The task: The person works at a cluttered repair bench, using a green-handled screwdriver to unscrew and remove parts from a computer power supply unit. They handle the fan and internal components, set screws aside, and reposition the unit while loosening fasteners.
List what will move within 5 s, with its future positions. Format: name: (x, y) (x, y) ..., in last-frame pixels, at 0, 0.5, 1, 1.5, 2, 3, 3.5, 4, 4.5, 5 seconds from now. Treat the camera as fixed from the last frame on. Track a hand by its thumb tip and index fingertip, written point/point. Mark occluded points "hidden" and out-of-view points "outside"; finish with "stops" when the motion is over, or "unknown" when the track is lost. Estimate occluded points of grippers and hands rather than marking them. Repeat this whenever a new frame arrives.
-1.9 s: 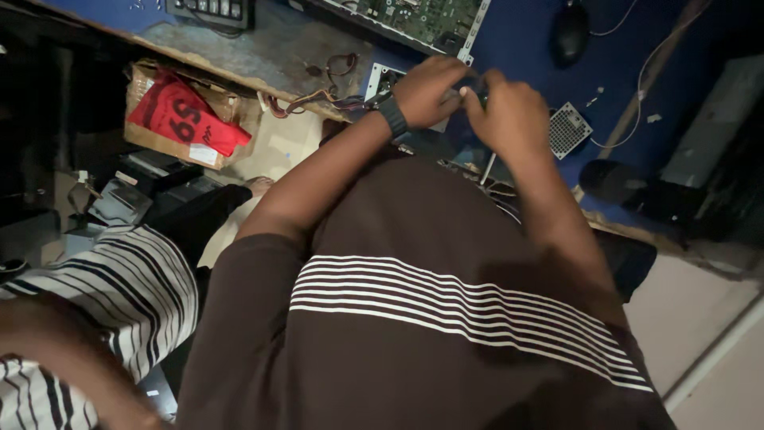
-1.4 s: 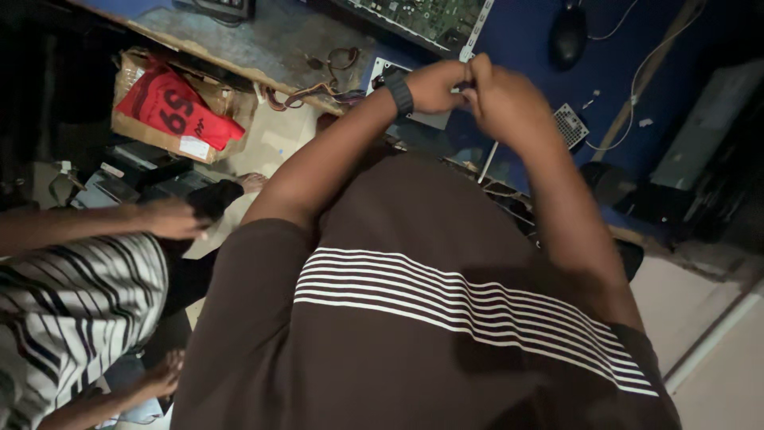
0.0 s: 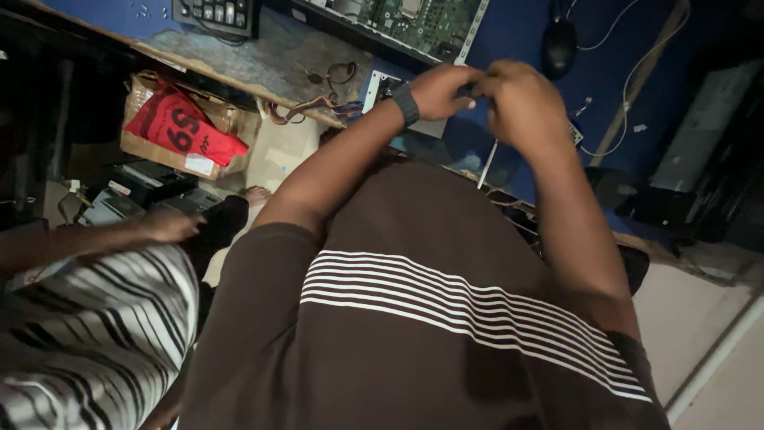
green-handled screwdriver: (470, 88) (473, 93) (480, 92) (479, 89) (485, 96) (489, 102) (487, 115) (467, 105) (439, 118) (439, 118)
left hand: (474, 107)/(485, 82) (471, 108)/(481, 85) (472, 109)/(480, 85) (474, 106)/(470, 85) (469, 104)/(471, 89) (444, 108)/(447, 104) (237, 41)/(233, 38) (139, 20)/(135, 20) (142, 23)/(136, 20) (133, 28)/(128, 27)
right hand: (487, 104)/(477, 85) (482, 106)/(479, 81) (475, 97)/(490, 84) (473, 95)/(484, 75) (471, 92)/(485, 82) (484, 103)/(503, 83) (508, 110)/(521, 98) (488, 100)/(499, 92) (461, 113)/(474, 106) (460, 115)/(472, 107)

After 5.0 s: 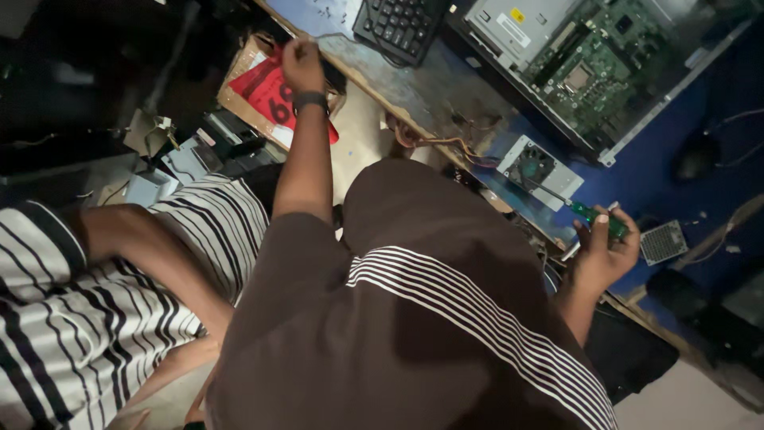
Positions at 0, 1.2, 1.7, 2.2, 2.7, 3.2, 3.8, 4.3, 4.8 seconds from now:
green-handled screwdriver: (577, 208) (572, 235) (573, 221) (572, 214) (570, 210) (605, 216) (614, 225) (587, 229) (584, 231)
left hand: (310, 25)/(305, 22) (555, 238)/(568, 224) (556, 217)/(567, 203) (560, 210)/(576, 195) (558, 204)/(574, 190) (587, 218)/(598, 203) (594, 223)/(608, 216) (566, 224)/(579, 218) (565, 225)/(578, 219)
right hand: (603, 216)/(615, 211) (584, 246)/(593, 228) (580, 238)/(588, 221) (579, 231)/(589, 212) (578, 227)/(589, 209) (610, 231)/(625, 215) (615, 234)/(637, 226) (592, 237)/(609, 232) (588, 240)/(605, 233)

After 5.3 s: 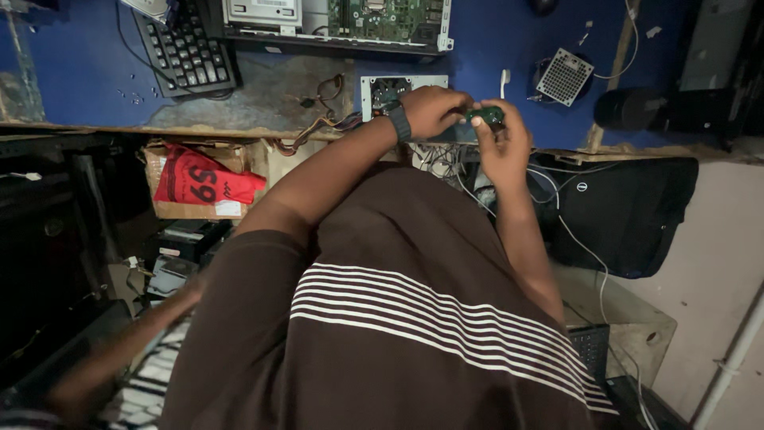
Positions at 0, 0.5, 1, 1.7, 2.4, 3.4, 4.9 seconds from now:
green-handled screwdriver: (475, 115) (474, 114) (474, 114) (477, 98) (462, 111) (466, 114) (446, 111)
left hand: (462, 119)/(470, 107) (462, 120)/(469, 107) (463, 119)/(468, 100) (460, 112)/(463, 102) (447, 119)/(448, 110) (469, 122)/(462, 112) (461, 110)/(457, 83)
right hand: (477, 120)/(485, 101) (477, 119)/(483, 101) (470, 116)/(473, 112) (475, 95)/(475, 92) (467, 102)/(486, 125) (472, 108)/(473, 127) (454, 98)/(467, 114)

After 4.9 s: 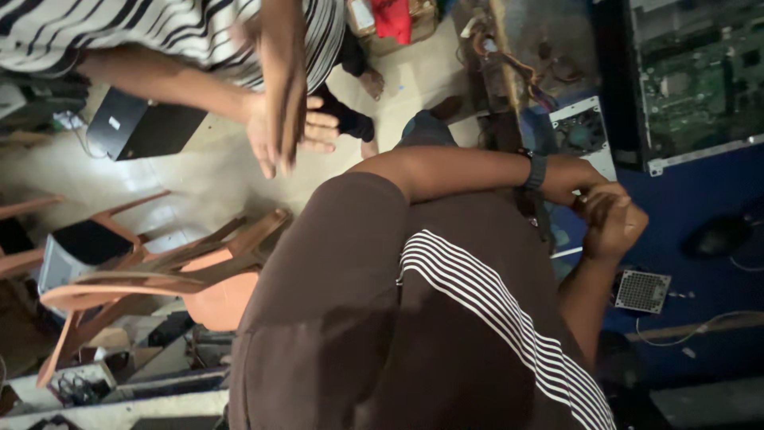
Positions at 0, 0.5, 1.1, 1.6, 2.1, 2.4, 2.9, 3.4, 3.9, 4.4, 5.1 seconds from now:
green-handled screwdriver: (587, 201) (576, 197) (602, 204) (608, 201) (598, 209) (611, 209) (606, 209) (601, 209) (626, 224) (626, 221) (648, 244)
left hand: (586, 215)/(614, 201) (584, 213)/(610, 197) (590, 212)/(601, 198) (596, 222)/(606, 216) (590, 215)/(605, 197) (590, 221)/(615, 215) (581, 217)/(607, 212) (576, 220)/(601, 205) (535, 166)/(548, 158) (562, 190)/(582, 181) (575, 90)/(585, 85)
right hand: (626, 200)/(598, 221) (614, 189)/(588, 210) (593, 196)/(615, 192) (639, 203)/(614, 196) (609, 200)/(620, 226) (626, 242)/(631, 217) (628, 236)/(637, 215) (614, 224)/(632, 213) (630, 236)/(651, 233) (635, 238)/(655, 233) (682, 274)/(691, 275)

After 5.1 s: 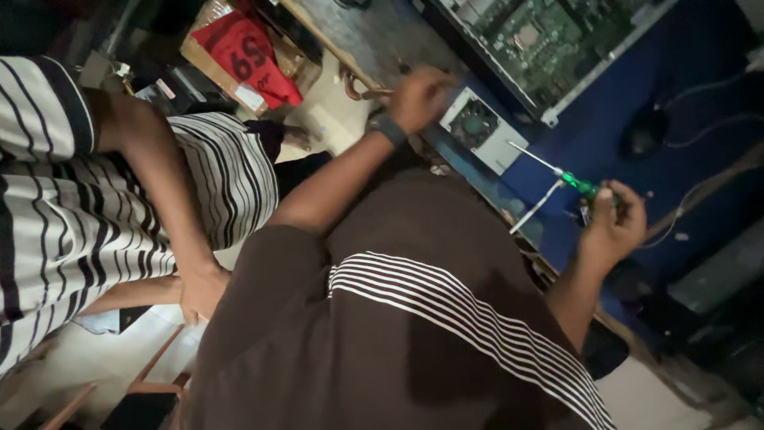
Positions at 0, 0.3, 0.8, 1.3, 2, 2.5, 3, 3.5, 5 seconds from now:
green-handled screwdriver: (568, 179) (551, 157) (509, 140) (502, 141) (502, 147) (518, 168) (533, 187) (585, 231) (507, 172)
left hand: (445, 89)/(450, 80) outside outside outside (499, 118)/(516, 103) (517, 151)/(526, 144) (504, 157)/(510, 148) (435, 152)/(436, 142) (440, 138)/(474, 97)
right hand: (604, 191)/(612, 186) (557, 183)/(550, 174) (494, 166)/(500, 147) (492, 159)/(494, 144) (499, 160)/(498, 156) (513, 182)/(513, 179) (538, 202)/(548, 192) (591, 232)/(603, 227) (511, 179)/(525, 174)

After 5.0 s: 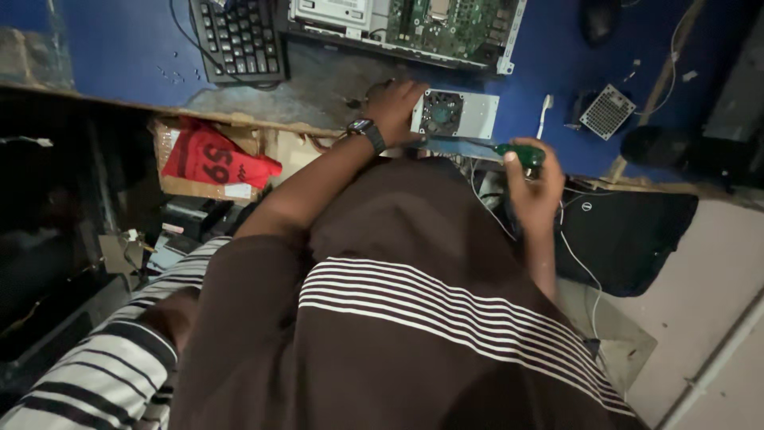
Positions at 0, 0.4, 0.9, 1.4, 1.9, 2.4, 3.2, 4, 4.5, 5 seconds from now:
green-handled screwdriver: (501, 149) (460, 146) (373, 107) (351, 109) (360, 112) (370, 119) (417, 149) (518, 156) (611, 16) (404, 164)
grey power supply unit with fan and wires: (455, 116) (455, 116) (453, 115) (452, 113) (452, 127) (515, 163) (519, 178) (738, 109) outside (701, 27)
left hand: (419, 137)/(426, 85) (430, 163)/(442, 134) (365, 122)/(362, 115) (349, 128)/(342, 128) (359, 133)/(351, 120) (368, 134)/(358, 135) (412, 165)/(409, 161) (511, 179)/(510, 175) (615, 38)/(627, 28) (410, 179)/(413, 176)
right hand: (509, 154)/(519, 141) (474, 154)/(484, 136) (458, 150)/(472, 92) (453, 137)/(460, 90) (454, 143)/(460, 101) (506, 178)/(542, 147) (523, 202)/(542, 151) (701, 152)/(763, 112) outside (666, 45)/(708, 17)

